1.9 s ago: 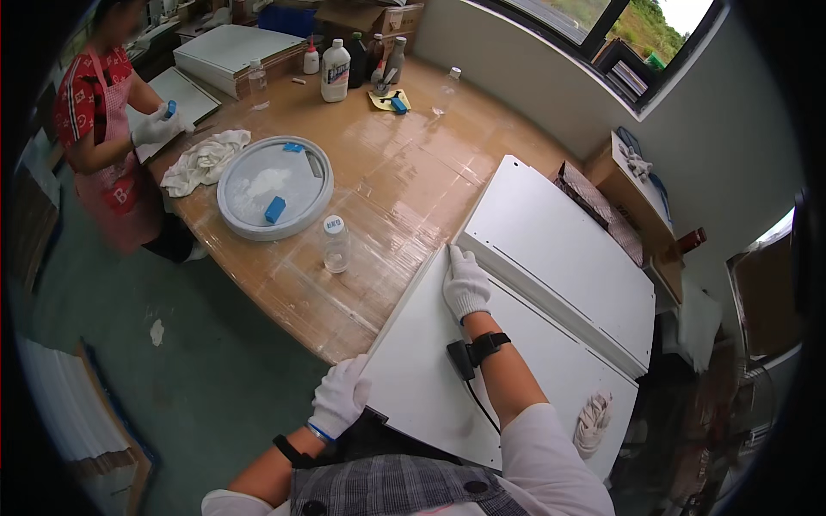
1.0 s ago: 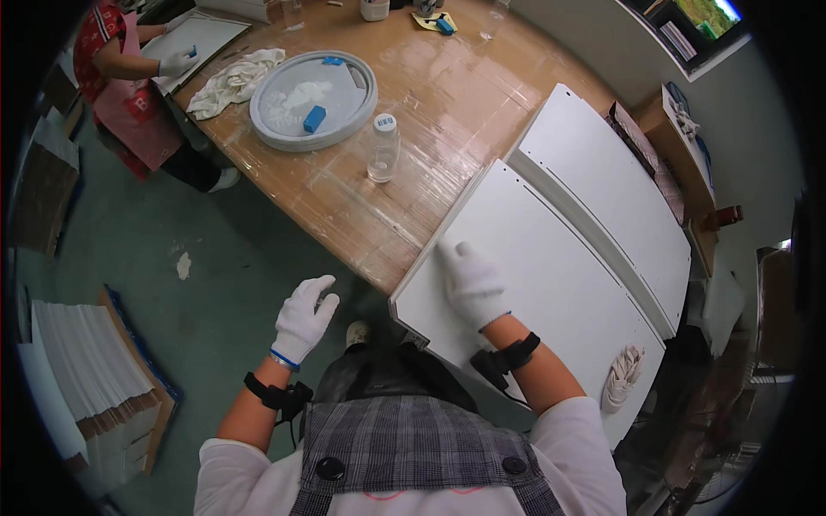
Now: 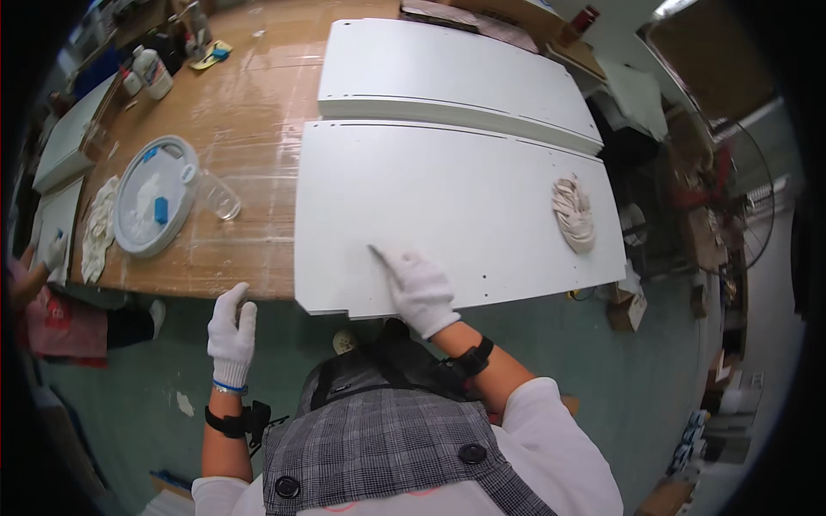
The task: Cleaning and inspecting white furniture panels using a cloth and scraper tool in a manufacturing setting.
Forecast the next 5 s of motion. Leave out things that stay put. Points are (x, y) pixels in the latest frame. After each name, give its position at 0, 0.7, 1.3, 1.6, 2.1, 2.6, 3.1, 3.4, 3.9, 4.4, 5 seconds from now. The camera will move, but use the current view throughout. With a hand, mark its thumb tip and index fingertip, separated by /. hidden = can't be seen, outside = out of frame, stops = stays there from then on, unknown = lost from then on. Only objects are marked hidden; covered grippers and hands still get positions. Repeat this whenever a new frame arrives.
crumpled off-white cloth: (573, 214) (573, 214) (573, 214) (555, 213) (530, 237) stops
metal scraper blade: (377, 253) (560, 273) (600, 234) (584, 184) hidden hidden hidden hidden (567, 154) (558, 155) (527, 169)
left hand: (248, 306)/(241, 287) (334, 291)/(331, 268) (553, 255)/(566, 211) (546, 252)/(556, 235) (499, 267)/(507, 252) (503, 263)/(511, 249) stops
right hand: (395, 272)/(387, 258) (561, 285)/(564, 284) (604, 245)/(603, 239) (588, 195)/(585, 191) (590, 172)/(591, 169) (585, 173)/(586, 170) (589, 168)/(588, 167) (592, 167)/(592, 168) (570, 164)/(568, 159) (564, 163)/(561, 157) (541, 179)/(539, 172)

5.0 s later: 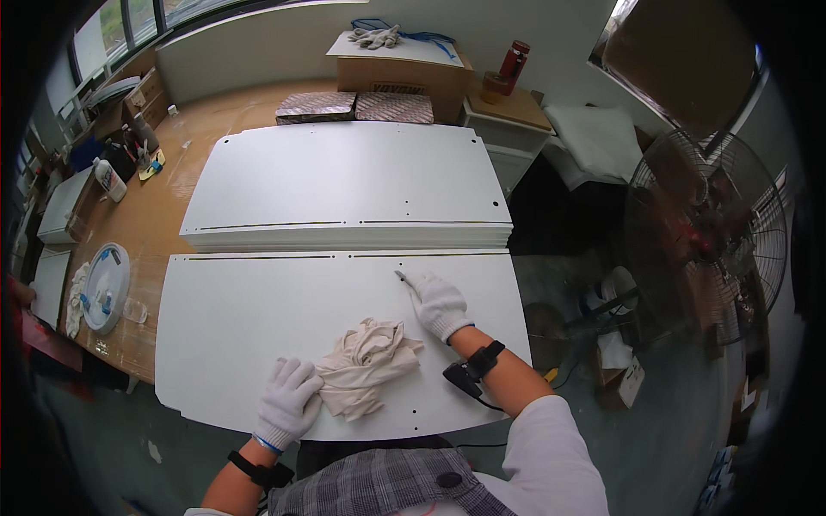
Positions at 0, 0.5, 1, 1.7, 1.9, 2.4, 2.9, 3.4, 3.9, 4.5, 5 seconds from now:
metal scraper blade: (401, 276) (448, 278) (472, 271) (473, 249) (473, 244) (473, 229) (536, 244) (402, 312) (299, 286) (224, 263) (171, 328)
left hand: (316, 397)/(318, 384) (315, 398)/(318, 384) (316, 397)/(319, 385) (318, 393)/(314, 380) (327, 395)/(323, 382) (318, 394)/(318, 381) (316, 395)/(319, 383) (301, 379)/(293, 350) (196, 366)/(184, 342) (192, 365)/(178, 340) (169, 335)/(173, 332)
right hand: (419, 286)/(422, 276) (453, 291)/(455, 278) (474, 282)/(475, 270) (505, 241)/(504, 238) (524, 238)/(526, 238) (485, 236)/(489, 237) (537, 242)/(537, 254) (409, 308)/(405, 319) (366, 260)/(377, 254) (227, 278)/(231, 270) (180, 329)/(185, 318)

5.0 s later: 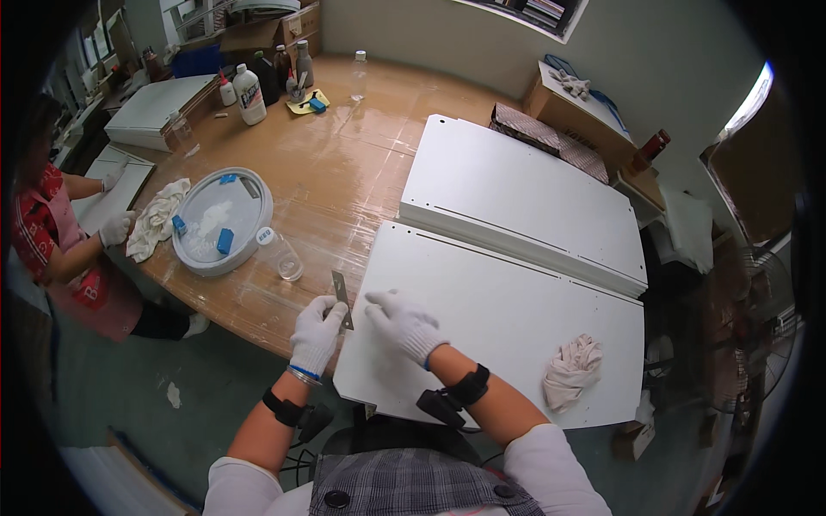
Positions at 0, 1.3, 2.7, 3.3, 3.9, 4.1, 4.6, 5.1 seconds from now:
crumpled off-white cloth: (572, 372) (453, 438) (561, 345) (562, 345) (563, 344) (562, 344) (562, 344) (516, 335)
metal scraper blade: (342, 297) (289, 286) stops
left hand: (342, 306)/(340, 302) (297, 366)/(295, 350) (407, 334)/(403, 332) (414, 336)/(413, 332) (416, 334)/(406, 331) (419, 335)/(408, 332) (415, 338)/(407, 335) (357, 340)/(354, 305)
right hand: (378, 306)/(379, 292) (452, 426)/(419, 423) (549, 348)/(553, 332) (547, 353)/(552, 331) (547, 352)/(551, 331) (547, 352)/(552, 331) (547, 353)/(551, 331) (491, 342)/(502, 323)

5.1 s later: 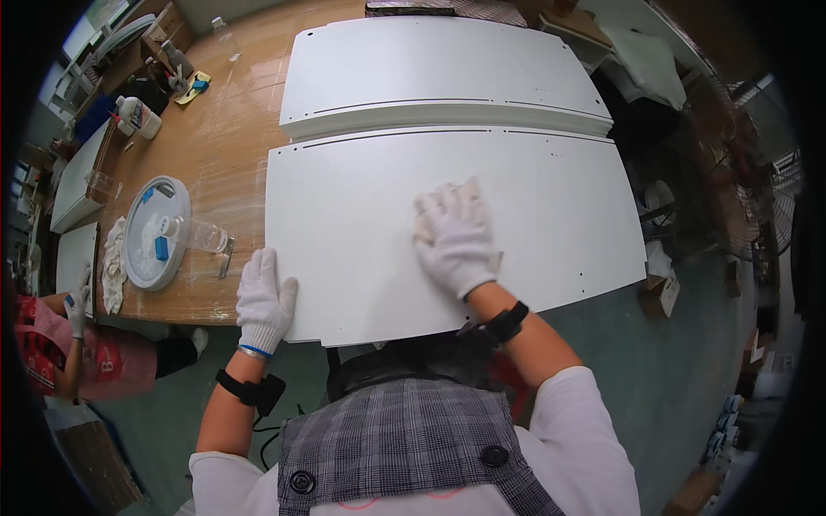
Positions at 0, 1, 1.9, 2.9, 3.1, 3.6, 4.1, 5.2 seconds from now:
white furniture panel: (458, 226) (465, 225) (474, 216) (485, 224) (495, 230) (482, 235) (464, 230) (437, 251)
crumpled off-white cloth: (449, 213) (629, 248) (656, 202) hidden hidden (661, 308) (498, 221) (351, 347)
left hand: (294, 279)/(275, 246) (266, 246)/(255, 243) (185, 243)/(198, 252) (197, 309)/(224, 286) (229, 353)/(246, 324) (296, 355)/(313, 342) (311, 354)/(325, 354) (287, 347)/(321, 340)
right hand: (434, 231)/(441, 204) (631, 221)/(635, 227) (644, 189)/(644, 182) (685, 222)/(688, 202) (673, 260)/(674, 249) (669, 297)/(663, 300) (472, 207)/(485, 177) (348, 402)/(313, 394)

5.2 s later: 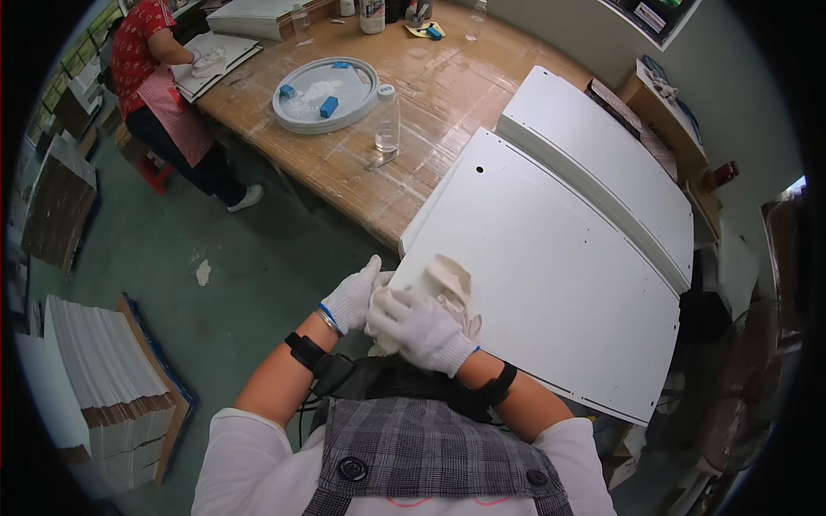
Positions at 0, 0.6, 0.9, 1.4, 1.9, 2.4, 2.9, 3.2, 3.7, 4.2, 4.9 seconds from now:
white furniture panel: (549, 277) (572, 287) (557, 274) (557, 274) (557, 274) (557, 274) (557, 280) (550, 272) (547, 263) (548, 258) (534, 257)
crumpled off-white cloth: (441, 297) (512, 290) (595, 300) (609, 322) (615, 319) stops
metal scraper blade: (382, 160) (382, 160) (382, 160) (382, 160) (385, 168) (452, 229) (491, 184) (476, 172) (470, 166) hidden hidden
left hand: (382, 258)/(410, 277) (399, 271)/(399, 291) (377, 227)/(375, 238) (381, 172)/(370, 163) (375, 187)/(366, 187) (428, 285)/(424, 273) (399, 297)/(386, 279) (401, 296)/(390, 287) (397, 295)/(390, 289) (398, 295)/(398, 288) (379, 315)/(394, 305)
right hand: (404, 337)/(386, 306) (485, 311)/(490, 280) (586, 297)/(598, 274) (605, 315)/(618, 296) (610, 300)/(625, 282) (436, 234)/(419, 238) (491, 198)/(496, 191) (483, 179)/(483, 170) (478, 182)/(470, 170) (472, 201)/(462, 182) (454, 238)/(444, 217)

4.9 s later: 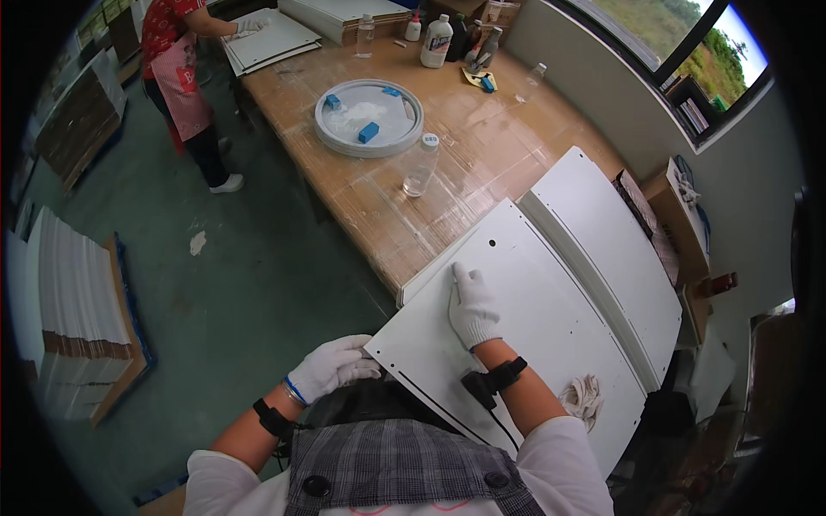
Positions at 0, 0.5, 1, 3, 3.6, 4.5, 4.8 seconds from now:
white furniture panel: (519, 333) (535, 340) stops
metal scraper blade: hidden hidden hidden (521, 275) (515, 258) (522, 255) (454, 243)
left hand: (360, 351)/(376, 344) (337, 327)/(365, 335) (324, 317)/(353, 333) (427, 303)/(432, 264) (430, 308)/(437, 268) (434, 297)/(436, 263) (441, 300)/(445, 273)
right hand: (449, 297)/(446, 275) (423, 329)/(417, 308) (397, 357)/(386, 340) (518, 294)/(532, 280) (507, 276)/(522, 268) (510, 259)/(525, 250) (460, 253)/(469, 241)

